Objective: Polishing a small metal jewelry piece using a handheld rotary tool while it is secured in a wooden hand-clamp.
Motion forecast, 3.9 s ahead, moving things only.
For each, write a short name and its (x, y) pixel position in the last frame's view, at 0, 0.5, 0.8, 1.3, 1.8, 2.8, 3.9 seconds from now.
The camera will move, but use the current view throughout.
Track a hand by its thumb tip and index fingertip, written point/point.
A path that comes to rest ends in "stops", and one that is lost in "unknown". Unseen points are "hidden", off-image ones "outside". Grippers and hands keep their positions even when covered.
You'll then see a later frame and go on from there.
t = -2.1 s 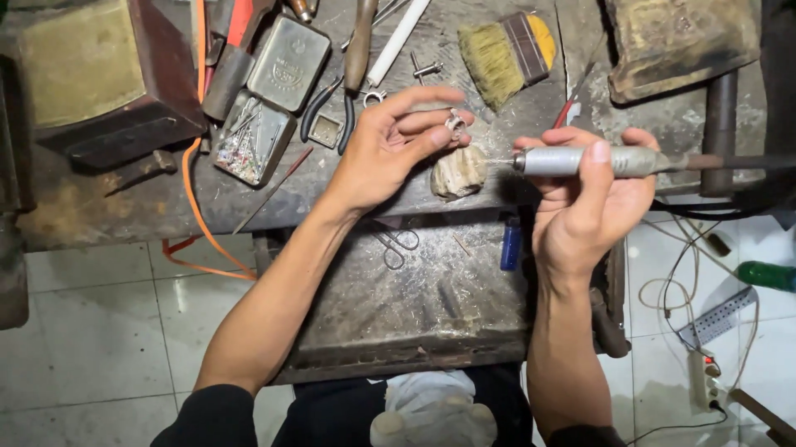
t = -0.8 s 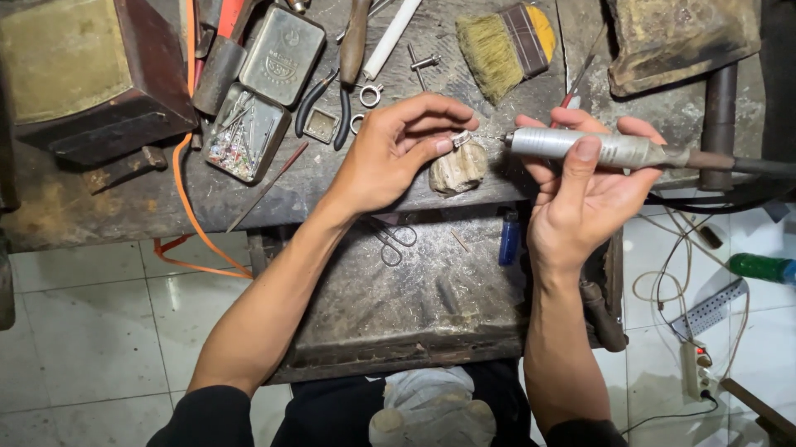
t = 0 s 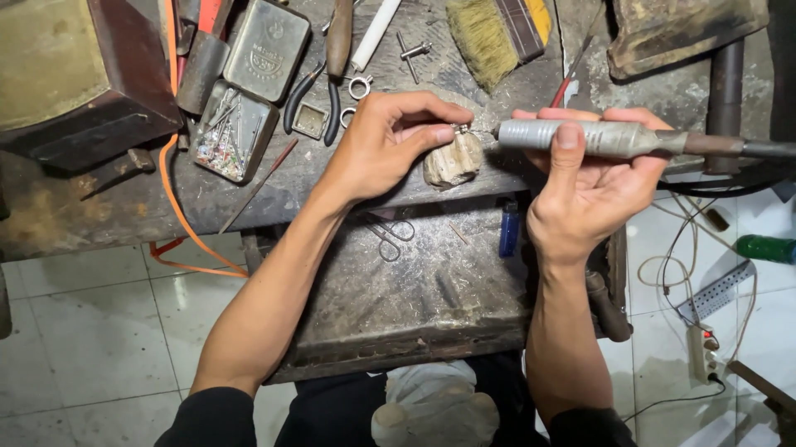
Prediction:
left hand: (452, 135)/(467, 117) (456, 132)/(448, 134) (460, 131)/(444, 130) (447, 133)/(447, 136) (451, 135)/(444, 139) (452, 136)/(440, 139) (449, 134)/(437, 137)
right hand: (572, 125)/(607, 122) (571, 126)/(607, 123) (565, 128)/(604, 125) (563, 124)/(605, 121) (556, 124)/(598, 124) (549, 125)/(591, 124) (534, 122)/(582, 123)

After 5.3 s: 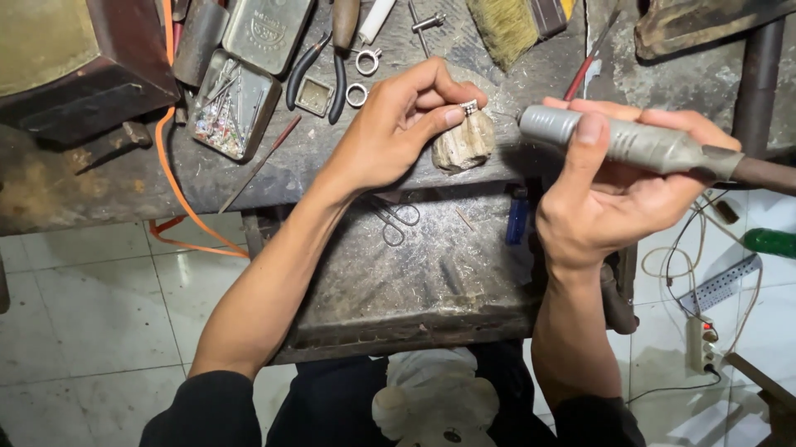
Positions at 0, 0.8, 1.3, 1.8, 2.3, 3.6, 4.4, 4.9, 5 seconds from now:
silver rotary tool handpiece: (614, 140) (542, 208) (542, 215) (540, 215) (595, 135) (588, 130) (579, 129) (564, 183) (554, 184)
patterned silver ring: (469, 108) (488, 161) (491, 162) (490, 162) (475, 108) (476, 108) (476, 108) (494, 126) (496, 139)
left hand: (461, 112)/(452, 112) (484, 177)/(457, 151) (486, 183)/(461, 158) (482, 174)/(461, 161) (466, 111)/(478, 99) (470, 112)/(456, 117) (469, 113)/(455, 116) (482, 137)/(476, 110) (484, 157)/(469, 122)
right hand: (598, 115)/(649, 121) (502, 185)/(573, 199) (500, 190)/(573, 205) (502, 190)/(571, 205) (574, 128)/(634, 125) (555, 112)/(596, 109) (542, 109)/(585, 106) (524, 146)/(585, 161) (509, 152)/(576, 164)

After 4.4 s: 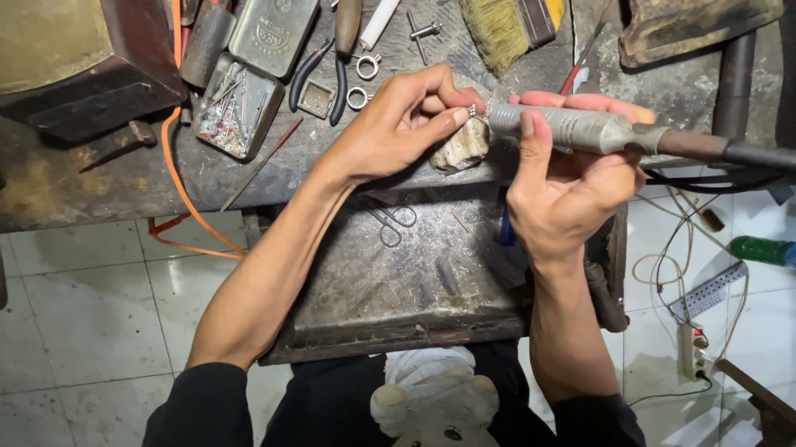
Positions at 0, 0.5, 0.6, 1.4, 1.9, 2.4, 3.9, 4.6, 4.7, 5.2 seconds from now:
silver rotary tool handpiece: (567, 128) (555, 179) (545, 180) (532, 203) (531, 204) (592, 124) (615, 105) (573, 130) (572, 130) (562, 128)
patterned silver ring: (471, 110) (489, 126) (490, 138) (486, 159) (484, 160) (412, 135) (463, 110) stops
left hand: (465, 116)/(451, 118) (477, 136)/(472, 110) (480, 154)/(466, 122) (477, 176)/(459, 145) (476, 175)/(461, 148) (356, 146)/(402, 131) (452, 114)/(473, 97) (463, 112)/(463, 113) (462, 114)/(462, 114) (461, 111)/(453, 119)
right hand: (533, 109)/(572, 107) (516, 145)/(573, 157) (503, 151)/(565, 161) (495, 176)/(558, 191) (494, 176)/(554, 190) (587, 107)/(639, 108) (600, 83)/(646, 73) (548, 108)/(587, 111) (550, 108)/(590, 111) (520, 118)/(586, 153)

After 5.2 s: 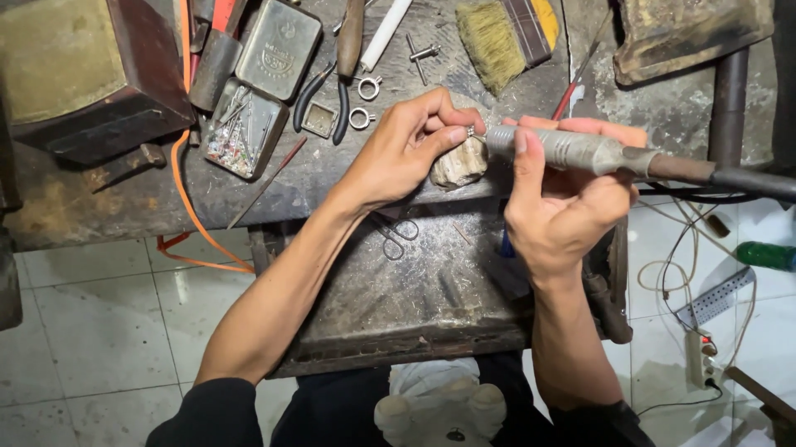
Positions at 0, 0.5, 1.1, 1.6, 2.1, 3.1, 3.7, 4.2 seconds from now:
silver rotary tool handpiece: (561, 148) (560, 149) (578, 157) (583, 159) (586, 158) (575, 158) (572, 156) (602, 151)
left hand: (463, 129)/(455, 137) (461, 129)/(450, 137) (461, 129)/(463, 127) (458, 124)/(464, 118) (459, 122)/(467, 116) (465, 135)/(453, 140) (467, 133)/(449, 143) (460, 132)/(464, 128)
right hand: (520, 137)/(585, 172) (526, 130)/(560, 128) (556, 134)/(588, 133) (565, 135)/(595, 137) (566, 134)/(598, 134) (548, 137)/(592, 146) (546, 135)/(578, 139) (598, 139)/(648, 135)

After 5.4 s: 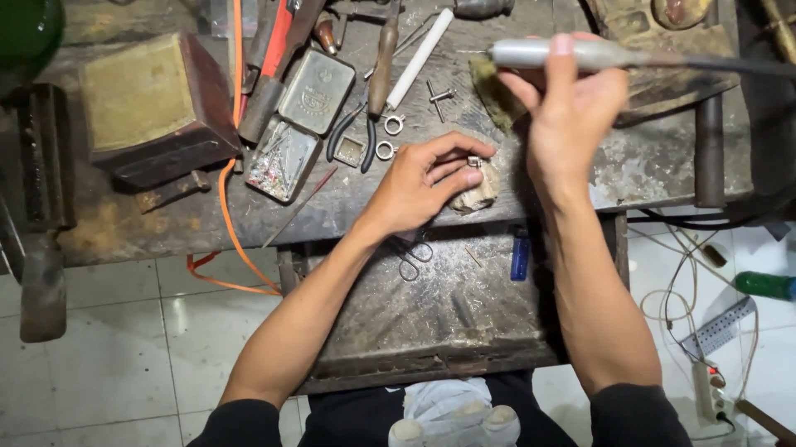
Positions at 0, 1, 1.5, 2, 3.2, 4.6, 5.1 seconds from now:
silver rotary tool handpiece: (562, 55) (601, 167) (586, 176) (582, 179) (579, 178) (569, 178) (584, 177)
left hand: (482, 177)/(491, 155) (475, 170)/(475, 166) (477, 165)/(477, 167) (475, 165)/(473, 167) stops
right hand: (562, 39)/(563, 38) (576, 156)/(605, 148) (560, 167)/(579, 159) (557, 171)/(581, 162) (554, 169)/(583, 164) (528, 170)/(565, 158) (553, 167)/(587, 160)

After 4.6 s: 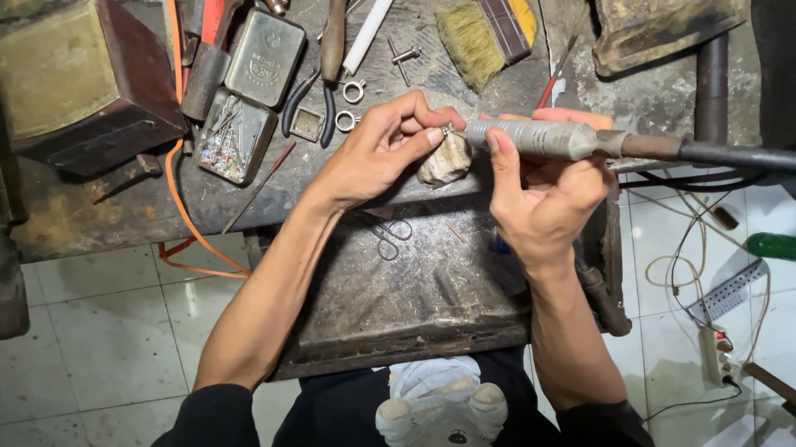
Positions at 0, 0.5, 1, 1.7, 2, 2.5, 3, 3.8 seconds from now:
silver rotary tool handpiece: (537, 138) (553, 136) (548, 133) (543, 137) (538, 138) (587, 103) outside (570, 103)
left hand: (441, 133)/(433, 137) (441, 129)/(429, 135) (439, 129)/(430, 133) (438, 132)/(418, 136) (439, 130)/(421, 135) (436, 130)/(429, 135) (433, 133)/(430, 131) (434, 130)/(435, 132)
right hand: (491, 132)/(533, 115) (518, 126)/(557, 115) (514, 122)/(554, 111) (498, 136)/(554, 153) (489, 132)/(538, 116) (561, 83)/(601, 78) outside (545, 81)/(576, 72)

